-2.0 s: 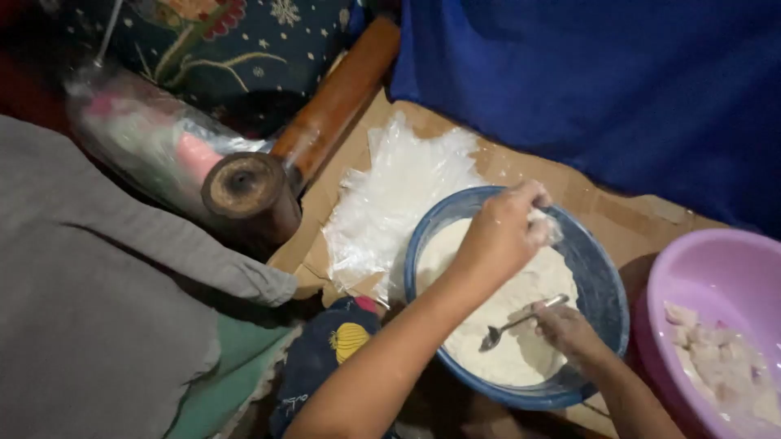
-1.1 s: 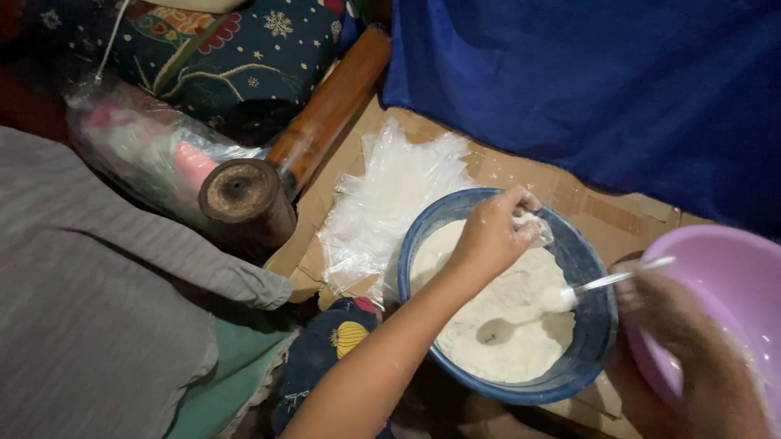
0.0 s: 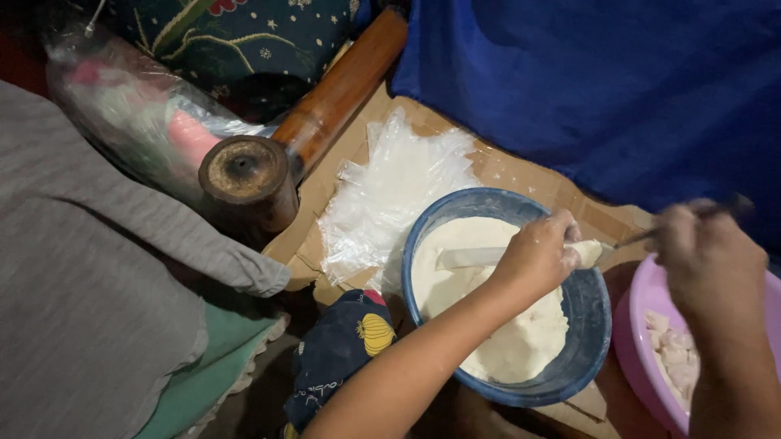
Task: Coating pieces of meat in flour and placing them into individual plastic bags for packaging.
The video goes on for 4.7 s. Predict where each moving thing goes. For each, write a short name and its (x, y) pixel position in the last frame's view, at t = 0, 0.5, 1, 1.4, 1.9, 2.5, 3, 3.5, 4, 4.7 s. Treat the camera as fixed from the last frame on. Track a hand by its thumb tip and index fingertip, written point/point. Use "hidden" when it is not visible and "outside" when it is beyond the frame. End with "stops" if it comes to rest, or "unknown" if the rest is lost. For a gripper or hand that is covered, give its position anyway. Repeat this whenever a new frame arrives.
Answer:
metal spoon: (653, 232) (655, 233) (552, 334) (538, 337) (585, 314) (673, 280) (679, 279) (676, 234) (656, 280) (562, 329)
narrow clear plastic bag: (498, 256) (508, 253) (549, 237) (568, 244) (548, 249) (563, 262) (561, 266) (568, 265) (567, 239) (555, 253)
left hand: (570, 254)/(569, 242) (558, 236)/(557, 224) (553, 233)/(557, 218) (564, 241)/(572, 222) (556, 237)/(559, 220) (583, 265)/(583, 247) (586, 270)/(590, 253) (576, 260)/(579, 242) (572, 225)/(576, 208) (564, 237)/(565, 220)
right hand: (683, 211)/(665, 236) (685, 209)/(676, 226) (587, 314)/(574, 319) (558, 319)/(554, 326) (611, 302)/(587, 308) (741, 288)/(736, 280) (764, 275)/(734, 278) (724, 186)/(703, 204) (698, 250)/(677, 266) (608, 309)/(602, 304)

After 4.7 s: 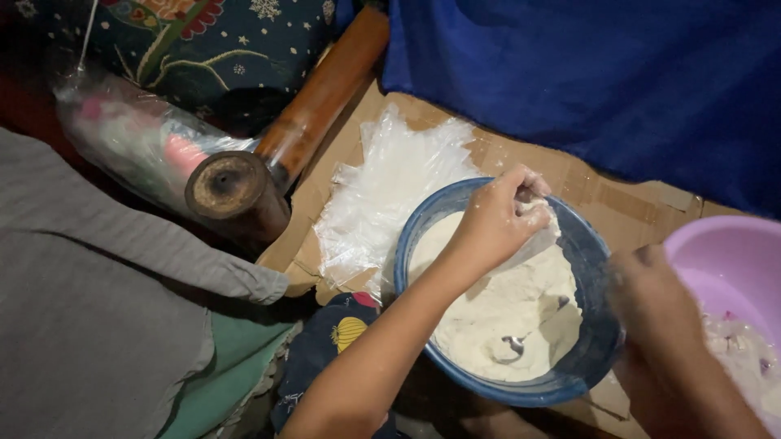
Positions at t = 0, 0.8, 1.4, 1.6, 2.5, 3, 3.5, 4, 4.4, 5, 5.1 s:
metal spoon: (555, 312) (533, 326) stops
narrow clear plastic bag: (535, 234) (567, 266) (532, 277) (517, 289) (556, 285) (552, 326) (535, 285) (535, 298) (540, 296) (539, 285) (541, 285)
left hand: (541, 216)/(542, 198) (589, 263)/(580, 229) (507, 289)/(504, 283) (503, 298)/(500, 293) (548, 280)/(556, 279) (546, 311)/(537, 310) (545, 261)/(549, 250) (541, 274)/(544, 262) (538, 280)/(542, 264) (547, 274)/(547, 265) (551, 276)/(550, 267)
right hand: (611, 286)/(605, 281) (587, 256)/(589, 257) (542, 303)/(541, 260) (529, 306)/(529, 297) (538, 304)/(532, 298) (561, 296)/(552, 273) (568, 264)/(549, 264) (553, 276)/(558, 268) (561, 260)/(598, 250) (543, 283)/(554, 281) (552, 282)/(560, 277)

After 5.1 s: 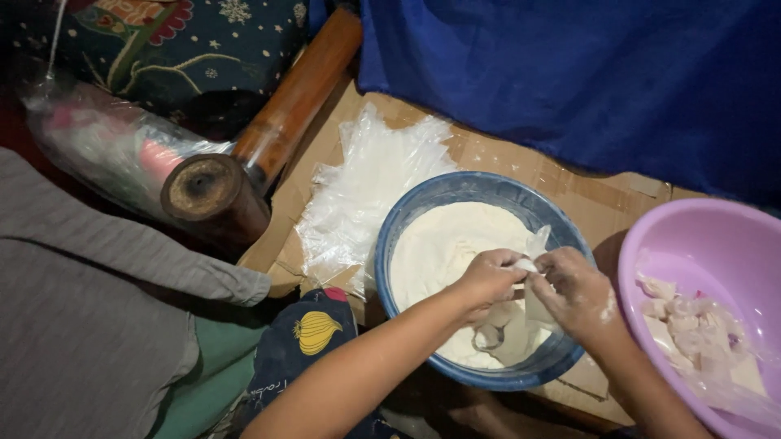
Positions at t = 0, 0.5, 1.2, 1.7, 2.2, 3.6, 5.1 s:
narrow clear plastic bag: (519, 278) (527, 281) (518, 266) (593, 229) (706, 342) (678, 323) hidden
narrow clear plastic bag: hidden hidden hidden hidden hidden (357, 226) (358, 204)
left hand: (528, 269)/(528, 259) (532, 289)/(527, 278) (512, 258)/(512, 255) (514, 232)/(515, 224) (316, 197)/(302, 172) (368, 221)/(368, 217) (368, 199)/(364, 199)
right hand: (528, 274)/(536, 268) (532, 278)/(541, 271) (526, 265)/(527, 265) (634, 232)/(617, 239) (739, 303)/(729, 321) (677, 294)/(685, 302) (651, 277)/(659, 282)

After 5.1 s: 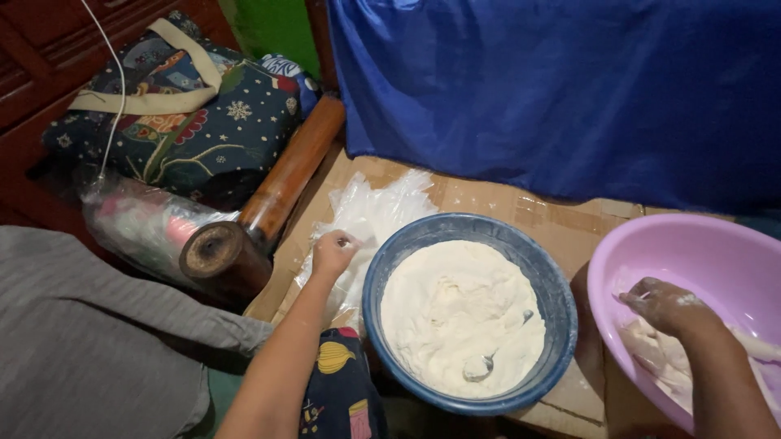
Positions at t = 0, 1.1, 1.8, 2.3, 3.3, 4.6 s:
narrow clear plastic bag: (348, 250) (458, 250) (478, 224) (492, 276) (494, 281) (455, 268)
left hand: (356, 245)/(353, 246) (410, 207)/(410, 207) (393, 202)/(384, 193) (495, 280)/(486, 265) (503, 293)/(486, 277) (445, 245)/(452, 239)
right hand: (621, 294)/(635, 300) (498, 299)/(505, 296) (551, 258)/(552, 248) (499, 272)/(507, 272) (501, 292)/(504, 281) (507, 315)/(518, 305)

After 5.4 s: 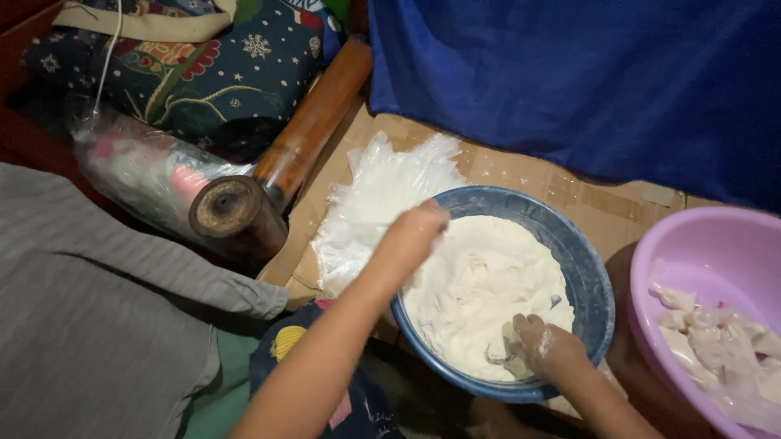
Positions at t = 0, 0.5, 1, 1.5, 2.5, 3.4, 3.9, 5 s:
metal spoon: (528, 329) (528, 329) (527, 327) (532, 330) (535, 294) (550, 281) (522, 283) (550, 292)
narrow clear plastic bag: (430, 240) (442, 246) (427, 208) (418, 196) (424, 202) (439, 208) (450, 210) (448, 226)
left hand: (433, 231)/(440, 236) (449, 232)/(453, 233) (427, 202)/(430, 193) (419, 190)/(422, 178) (424, 194)/(427, 186) (438, 203)/(439, 199) (450, 203)/(449, 199) (479, 241)/(484, 243)
right hand: (514, 348)/(521, 325) (549, 322)/(547, 315) (550, 322)/(546, 312) (559, 313)/(563, 318) (534, 285)/(532, 293) (570, 267)/(567, 269) (509, 289)/(509, 291) (581, 286)/(565, 285)

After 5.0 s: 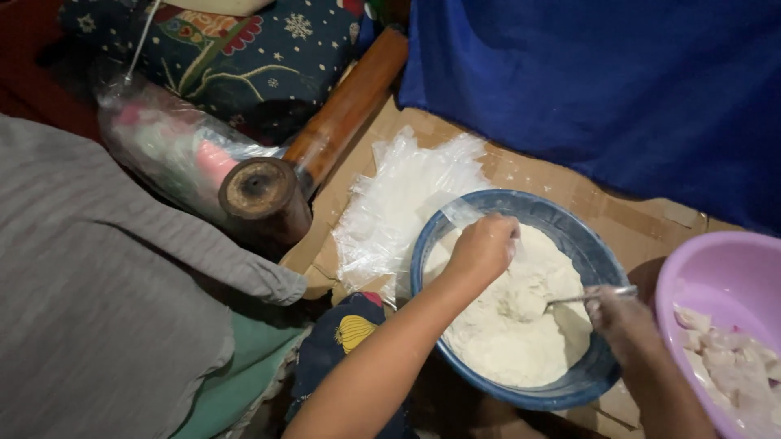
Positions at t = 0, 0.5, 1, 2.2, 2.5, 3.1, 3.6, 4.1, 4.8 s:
metal spoon: (576, 299) (622, 278) (604, 274) (587, 276) (580, 304) (629, 275) (615, 271) (632, 279) (551, 314)
narrow clear plastic bag: (476, 223) (483, 232) (550, 282) (525, 271) (518, 248) (541, 272) (539, 267) (552, 283) (532, 232)
left hand: (508, 242)/(512, 243) (532, 265)/(536, 258) (548, 290)/(554, 275) (523, 278)/(527, 262) (522, 263)/(524, 244) (539, 277)/(540, 258) (543, 276)/(546, 261) (558, 295)/(560, 281) (531, 237)/(533, 221)
right hand: (601, 296)/(584, 293) (666, 276)/(650, 271) (626, 263)/(634, 292) (613, 276)/(599, 273) (603, 286)/(591, 304) (680, 269)/(652, 279) (649, 270)/(636, 263) (634, 286)/(646, 278) (580, 302)/(563, 306)

